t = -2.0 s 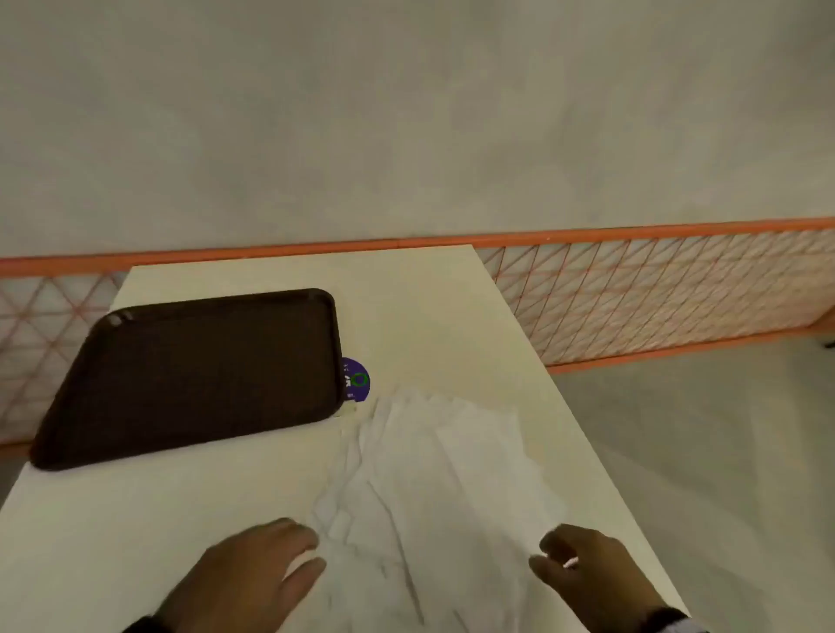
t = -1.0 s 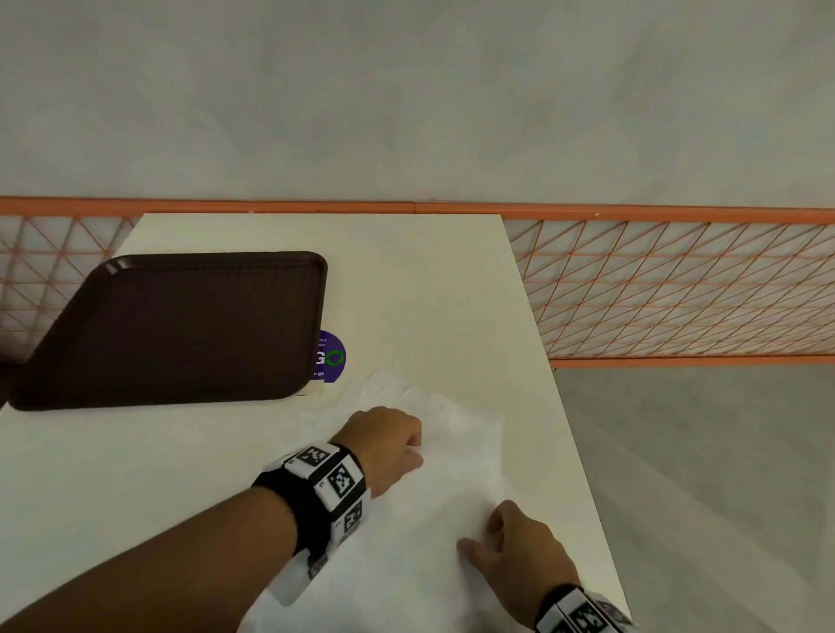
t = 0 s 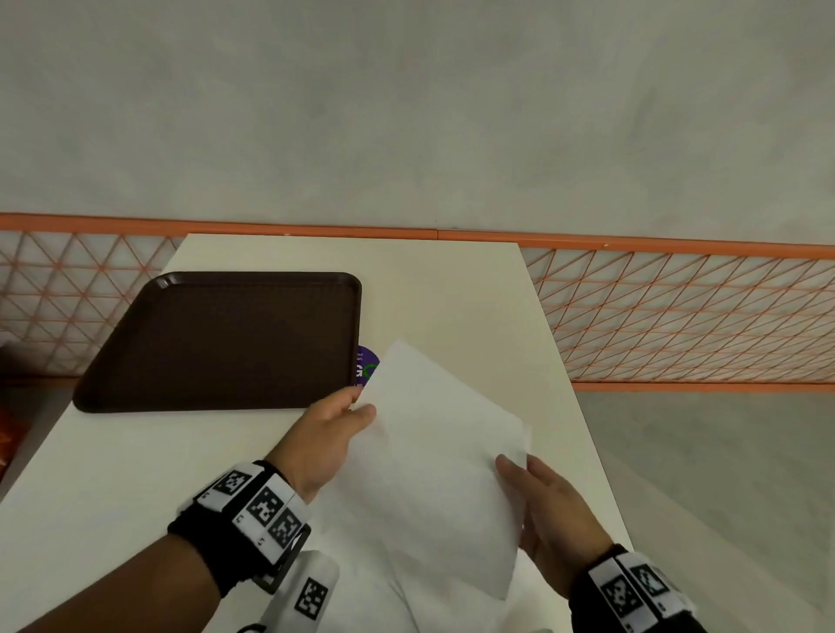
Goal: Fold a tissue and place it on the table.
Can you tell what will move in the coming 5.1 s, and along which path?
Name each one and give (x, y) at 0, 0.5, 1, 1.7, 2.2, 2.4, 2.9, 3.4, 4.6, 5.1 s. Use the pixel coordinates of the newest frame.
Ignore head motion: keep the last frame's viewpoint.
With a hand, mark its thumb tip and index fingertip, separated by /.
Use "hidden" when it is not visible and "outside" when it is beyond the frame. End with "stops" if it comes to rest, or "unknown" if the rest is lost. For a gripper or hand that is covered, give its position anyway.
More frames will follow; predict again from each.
white paper tissue: (431, 463) (425, 467) (440, 488) (439, 499) (442, 497) (437, 498) (427, 497) (458, 423) (459, 337) (456, 337)
left hand: (372, 406)/(392, 394) (367, 423)/(373, 407) (375, 459)/(379, 456) (384, 448)/(379, 456) (384, 451)/(379, 465) (381, 454)/(377, 466) (377, 457)/(380, 463) (400, 390)/(404, 388) (422, 318)/(404, 315) (421, 461)/(404, 452)
right hand: (496, 462)/(483, 456) (491, 463)/(490, 443) (519, 478)/(525, 479) (485, 452)/(490, 457) (392, 507)/(394, 454) (434, 504)/(439, 458) (468, 467)/(474, 451) (504, 392)/(506, 396) (500, 320)/(522, 314) (488, 474)/(499, 462)

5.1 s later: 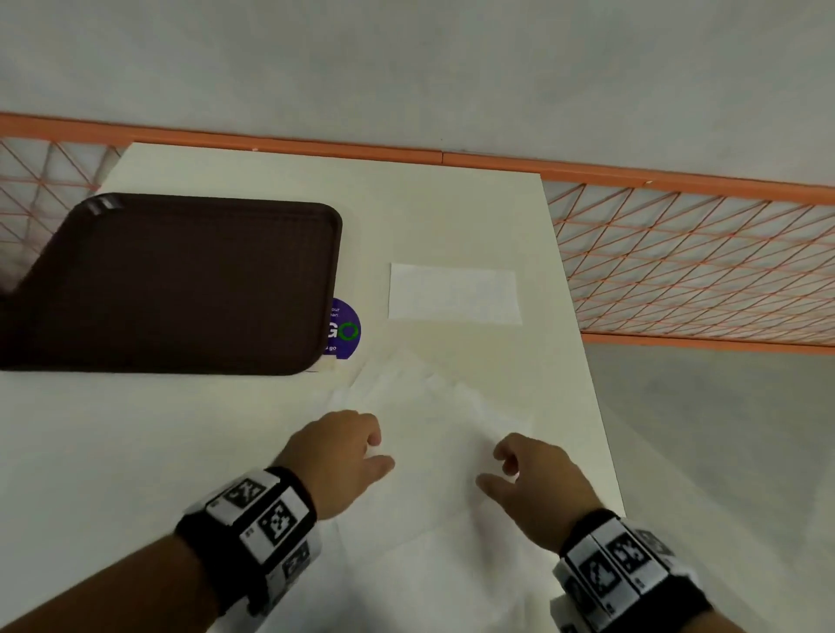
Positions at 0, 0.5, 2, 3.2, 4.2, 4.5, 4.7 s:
white paper tissue: (424, 483) (430, 472) (455, 459) (419, 480) (425, 461) (431, 473) (432, 475)
left hand: (396, 454)/(378, 438) (389, 495)/(367, 450) (371, 461)/(364, 472) (352, 472)/(356, 460) (361, 424)/(352, 429) (363, 428)/(353, 455) (358, 428)/(356, 446)
right hand: (477, 472)/(492, 454) (474, 488)/(502, 467) (520, 444)/(521, 464) (485, 497)/(485, 467) (480, 446)/(490, 425) (355, 493)/(373, 424) (375, 505)/(394, 431)

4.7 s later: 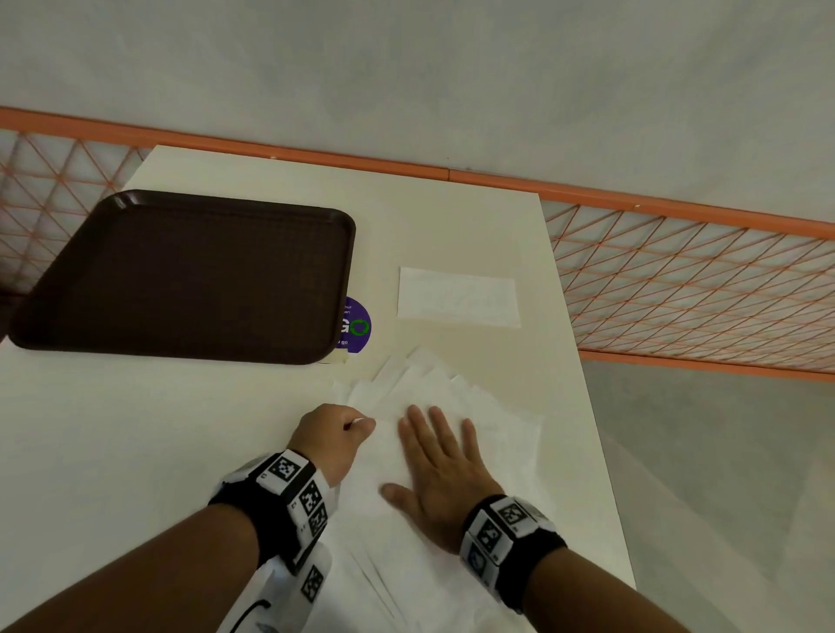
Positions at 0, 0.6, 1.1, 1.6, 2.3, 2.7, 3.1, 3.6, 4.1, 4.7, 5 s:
white paper tissue: (433, 467) (429, 451) (439, 365) (460, 302) stops
white paper tissue: hidden hidden hidden (417, 485) (417, 485) (417, 485) (417, 485) (417, 474) (421, 471) (409, 438) (403, 454)
left hand: (369, 414)/(366, 432) (384, 404)/(389, 415) (388, 307)/(390, 326) (412, 265)/(400, 280) (417, 266)/(394, 269) (420, 344)/(406, 344) (413, 424)/(389, 397) (426, 406)/(406, 396) (421, 394)/(428, 382) (350, 392)/(358, 362) (347, 427)/(350, 406)
right hand: (385, 484)/(403, 418) (462, 440)/(471, 423) (498, 353)/(499, 353) (504, 276)/(511, 280) (503, 278)/(527, 273) (485, 372)/(496, 374) (447, 498)/(461, 463) (443, 501)/(457, 457) (470, 477)/(478, 451) (475, 444)/(489, 399) (472, 450)/(475, 429)

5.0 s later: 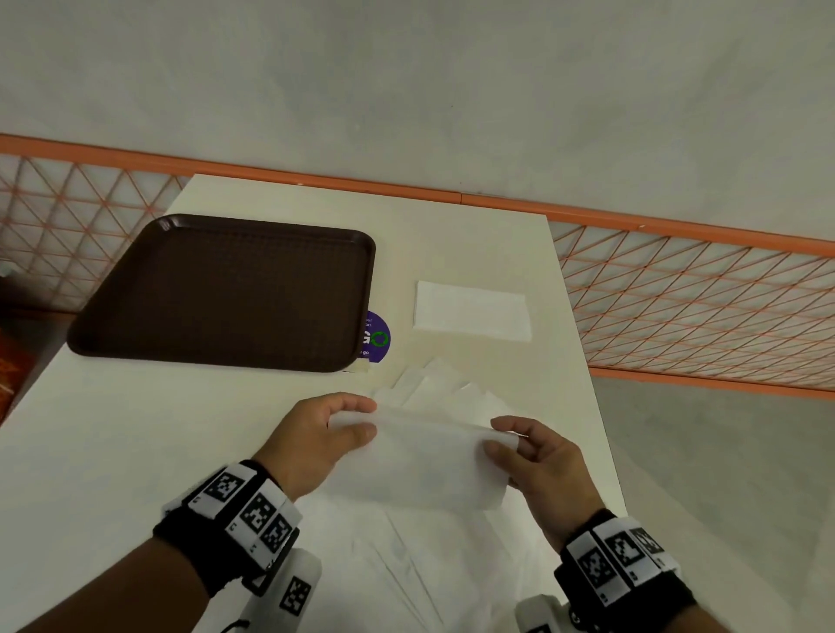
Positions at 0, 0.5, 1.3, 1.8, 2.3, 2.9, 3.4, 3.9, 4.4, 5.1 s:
white paper tissue: (420, 459) (439, 454) (445, 485) (444, 479) (457, 403) (474, 312) stops
left hand: (373, 427)/(376, 407) (380, 420)/(384, 419) (395, 436)/(391, 455) (393, 425)/(396, 434) (417, 336)/(415, 352) (435, 287)/(428, 293) (430, 288)/(418, 291) (441, 349)/(430, 352) (438, 407)/(418, 415) (445, 407)/(426, 414)
right hand: (488, 449)/(490, 430) (503, 454)/(508, 455) (402, 486)/(404, 437) (484, 471)/(485, 428) (514, 402)/(509, 402) (525, 297)/(529, 303) (519, 303)/(526, 308) (513, 363)/(526, 368) (463, 503)/(479, 465) (458, 513)/(479, 466)

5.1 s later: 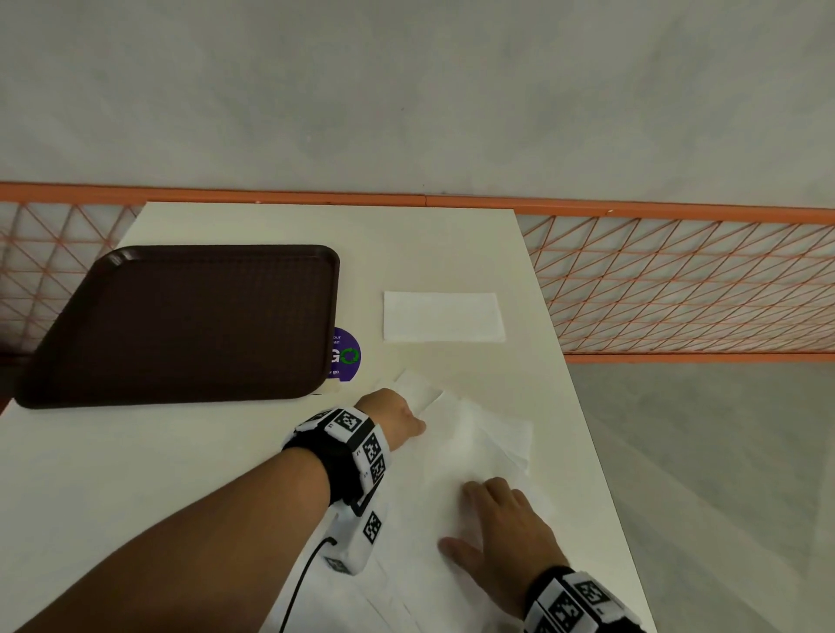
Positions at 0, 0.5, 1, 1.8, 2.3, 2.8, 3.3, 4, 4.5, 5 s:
white paper tissue: (431, 502) (431, 499) (425, 473) (407, 466) (422, 459) (426, 480) (428, 497) (418, 490) (440, 381) (444, 322)
left hand: (419, 422)/(402, 430) (429, 423)/(404, 429) (375, 408)/(374, 399) (348, 437)/(350, 430) (391, 434)/(393, 435) (348, 431)/(353, 431) (365, 454)/(356, 475) (369, 437)/(368, 451) (387, 324)/(389, 334) (401, 285)/(401, 290)
right hand: (437, 534)/(459, 480) (440, 532)/(461, 476) (493, 458)/(495, 446) (465, 464)/(466, 445) (401, 464)/(400, 424) (469, 452)/(469, 466) (401, 493)/(416, 430) (452, 488)/(454, 438) (497, 367)/(502, 367) (493, 295)/(500, 299)

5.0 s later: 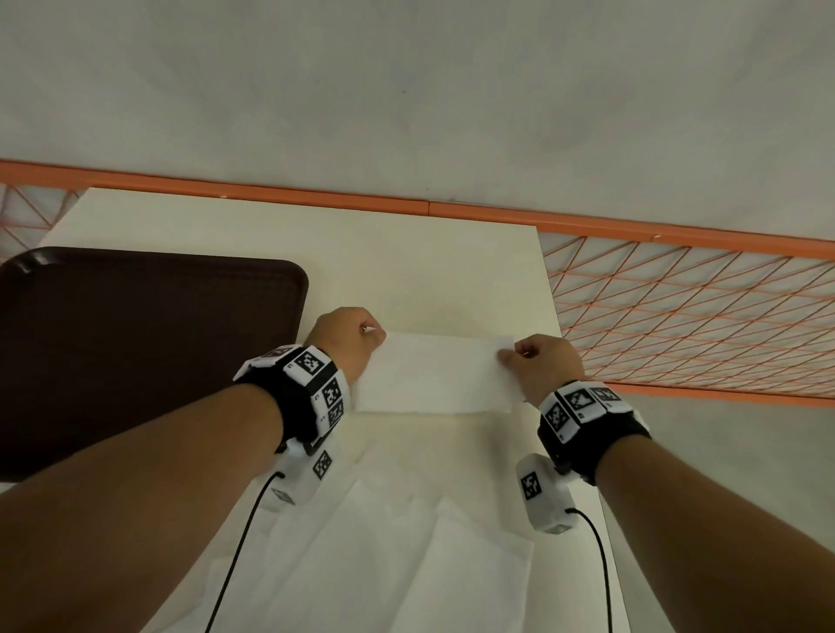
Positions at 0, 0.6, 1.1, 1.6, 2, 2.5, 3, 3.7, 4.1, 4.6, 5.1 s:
white paper tissue: (467, 587) (467, 587) (467, 587) (467, 587) outside (379, 607) (386, 616) (402, 599) (406, 573) stops
left hand: (378, 330)/(380, 334) (376, 323)/(357, 319) (381, 483)/(370, 478) (441, 582)/(437, 535) (437, 595)/(431, 567) (256, 569)/(256, 527) outside outside (311, 568)/(290, 608) (310, 570)/(305, 589) (338, 578)/(330, 557)
right hand: (499, 349)/(507, 355) (493, 352)/(517, 349) (442, 552)/(456, 546) outside outside outside/(461, 623) outside outside (471, 601)/(480, 589) outside/(377, 584) outside/(458, 607)

